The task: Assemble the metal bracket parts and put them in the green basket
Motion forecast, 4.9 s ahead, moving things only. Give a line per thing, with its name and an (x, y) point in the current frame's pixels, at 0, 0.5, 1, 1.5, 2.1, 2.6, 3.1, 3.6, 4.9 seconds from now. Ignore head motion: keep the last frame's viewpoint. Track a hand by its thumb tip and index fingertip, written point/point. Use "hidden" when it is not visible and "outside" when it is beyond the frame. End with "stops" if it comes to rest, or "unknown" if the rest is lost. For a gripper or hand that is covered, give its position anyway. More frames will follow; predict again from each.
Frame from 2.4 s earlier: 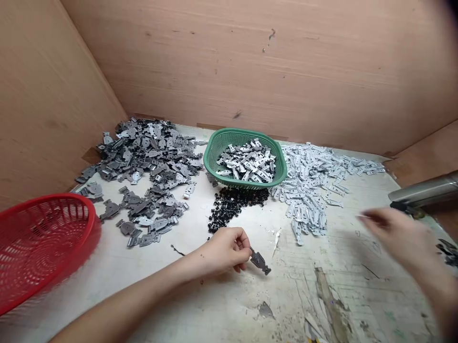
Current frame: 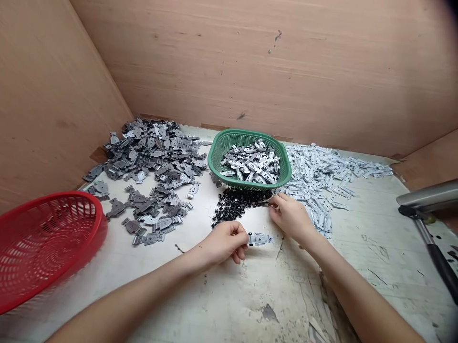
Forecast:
small black wheel axle: (269, 203) (269, 236) (267, 239) (268, 237) (267, 239) (268, 242) (267, 243) (269, 239) hidden
light silver metal cover strip: hidden hidden hidden hidden (281, 226) (260, 237) (259, 238) (261, 235) (256, 238)
left hand: (249, 239)/(246, 243) (249, 239)/(246, 243) (249, 239)/(246, 243) (248, 239)/(244, 242) (248, 238)/(245, 241) (249, 239)/(246, 243) (248, 238)/(246, 242) (254, 234)/(247, 240) (259, 237)/(252, 236)
right hand: (274, 206)/(271, 207) (274, 242)/(277, 246) (274, 246)/(275, 248) (299, 215)/(293, 216) (288, 232)/(281, 227) (272, 236)/(269, 237) (270, 236)/(268, 237) (272, 233)/(272, 239) (264, 243)/(265, 250)

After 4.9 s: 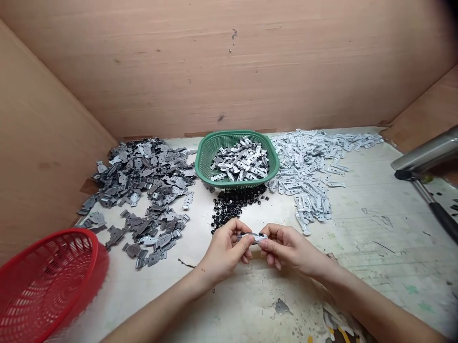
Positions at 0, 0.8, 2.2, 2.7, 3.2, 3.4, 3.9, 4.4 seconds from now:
dark gray metal base plate: (252, 240) (254, 158) hidden hidden hidden hidden hidden hidden
light silver metal cover strip: (253, 237) (254, 155) hidden hidden hidden hidden hidden hidden
dark gray metal base plate: hidden hidden (257, 238) (256, 236) (248, 220) (249, 223) (255, 233) (254, 234)
small black wheel axle: hidden hidden (256, 232) (251, 237) (241, 225) (242, 227) (246, 237) (247, 237)
small black wheel axle: hidden hidden hidden hidden hidden (274, 226) (272, 224) (262, 230)
left hand: (256, 236)/(250, 236) (191, 202)/(181, 200) (255, 238)/(254, 236) (253, 233)/(245, 230) (241, 222)/(234, 219) (242, 225)/(236, 220) (249, 236)/(242, 228) (249, 236)/(242, 228)
right hand: (261, 241)/(265, 246) (259, 158)/(269, 166) (267, 235)/(263, 238) (267, 234)/(266, 234) (270, 245)/(264, 256) (278, 231)/(274, 234) (278, 225)/(273, 228) (270, 234)/(267, 235)

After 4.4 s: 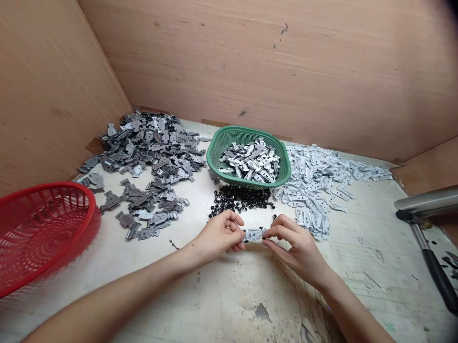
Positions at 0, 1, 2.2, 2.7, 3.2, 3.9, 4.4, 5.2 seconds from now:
dark gray metal base plate: (253, 234) (253, 233) (257, 240) (259, 237) (251, 239) (255, 242) (257, 242) (251, 245)
small black wheel axle: (262, 232) (261, 233) (266, 241) (267, 236) (257, 240) (264, 242) (263, 246) (261, 252)
light silver metal cover strip: hidden (290, 217) (258, 237) (260, 234) (252, 236) (256, 239) (258, 240) (253, 242)
left hand: (248, 235)/(242, 226) (246, 232)/(242, 225) (253, 233)/(243, 229) (254, 232)/(243, 227) (243, 234)/(240, 227) (249, 234)/(243, 228) (255, 233)/(247, 229) (258, 244)/(255, 251)
right hand: (270, 239)/(266, 238) (295, 226)/(297, 231) (270, 234)/(266, 232) (271, 231)/(269, 243) (265, 234)/(269, 241) (265, 242)/(271, 246) (266, 243)/(273, 245) (263, 240)/(264, 249)

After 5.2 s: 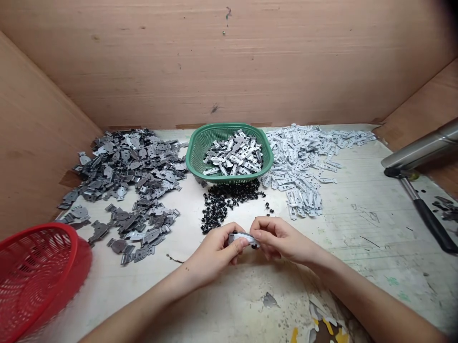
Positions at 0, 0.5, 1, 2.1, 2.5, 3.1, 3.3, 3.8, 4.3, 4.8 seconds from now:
dark gray metal base plate: (243, 241) (239, 238) (243, 239) (242, 170) hidden hidden hidden hidden hidden hidden
light silver metal cover strip: (244, 238) (240, 235) (243, 236) (242, 167) hidden hidden hidden hidden hidden hidden
dark gray metal base plate: hidden hidden hidden hidden hidden (252, 251) (249, 237) stops
small black wheel axle: hidden hidden hidden hidden hidden (263, 213) (262, 211) (241, 238) stops
left hand: (249, 239)/(248, 246) (247, 234)/(245, 242) (250, 237)/(250, 244) (187, 206)/(187, 203) (175, 215)/(172, 217) (246, 242)/(243, 240) (243, 236)/(237, 237) (245, 239)/(242, 245) (240, 239)/(238, 247) (239, 237)/(235, 244)
right hand: (253, 233)/(258, 242) (253, 239)/(261, 243) (251, 230)/(256, 240) (253, 184)/(256, 193) (268, 199)/(274, 204) (267, 213)/(267, 216) (267, 210)/(269, 211) (253, 240)/(248, 244) (258, 233)/(254, 234) (272, 215)/(270, 219)

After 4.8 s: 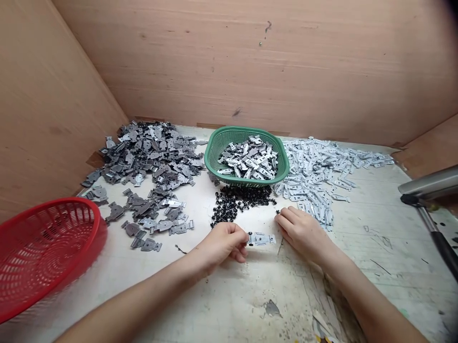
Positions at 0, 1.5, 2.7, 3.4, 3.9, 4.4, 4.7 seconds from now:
small black wheel axle: (278, 212) (270, 237) stops
right hand: (282, 222)/(279, 226) (283, 241)/(279, 236) (285, 249)/(273, 246) (284, 248)/(272, 244) (317, 209)/(312, 206) (305, 208)/(300, 207) (303, 214)/(293, 211)

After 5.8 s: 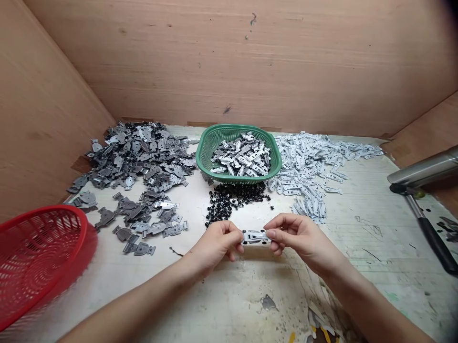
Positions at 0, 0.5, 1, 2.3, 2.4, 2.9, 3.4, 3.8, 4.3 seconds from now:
dark gray metal base plate: (254, 239) (255, 237) (252, 209) hidden hidden hidden hidden hidden hidden
light silver metal cover strip: (255, 235) (256, 234) (252, 207) hidden hidden hidden hidden hidden hidden
dark gray metal base plate: hidden hidden hidden (259, 245) (258, 243) (253, 237) (255, 242) stops
small black wheel axle: hidden hidden hidden (267, 218) (264, 232) (245, 238) stops
small black wheel axle: hidden hidden hidden hidden hidden hidden hidden (268, 198) (273, 212)
left hand: (245, 236)/(239, 241) (245, 234)/(239, 239) (214, 210)/(211, 211) (247, 244)/(243, 247) (246, 245)/(243, 247) (246, 239)/(242, 244) (243, 245)/(239, 246) (242, 248)/(240, 248) (240, 243)/(237, 246)
right hand: (268, 234)/(267, 232) (268, 238)/(268, 241) (263, 208)/(269, 213) (274, 221)/(272, 221) (268, 230)/(267, 232) (252, 244)/(249, 244) (272, 222)/(267, 219) (271, 202)/(270, 202) (276, 211)/(276, 214)

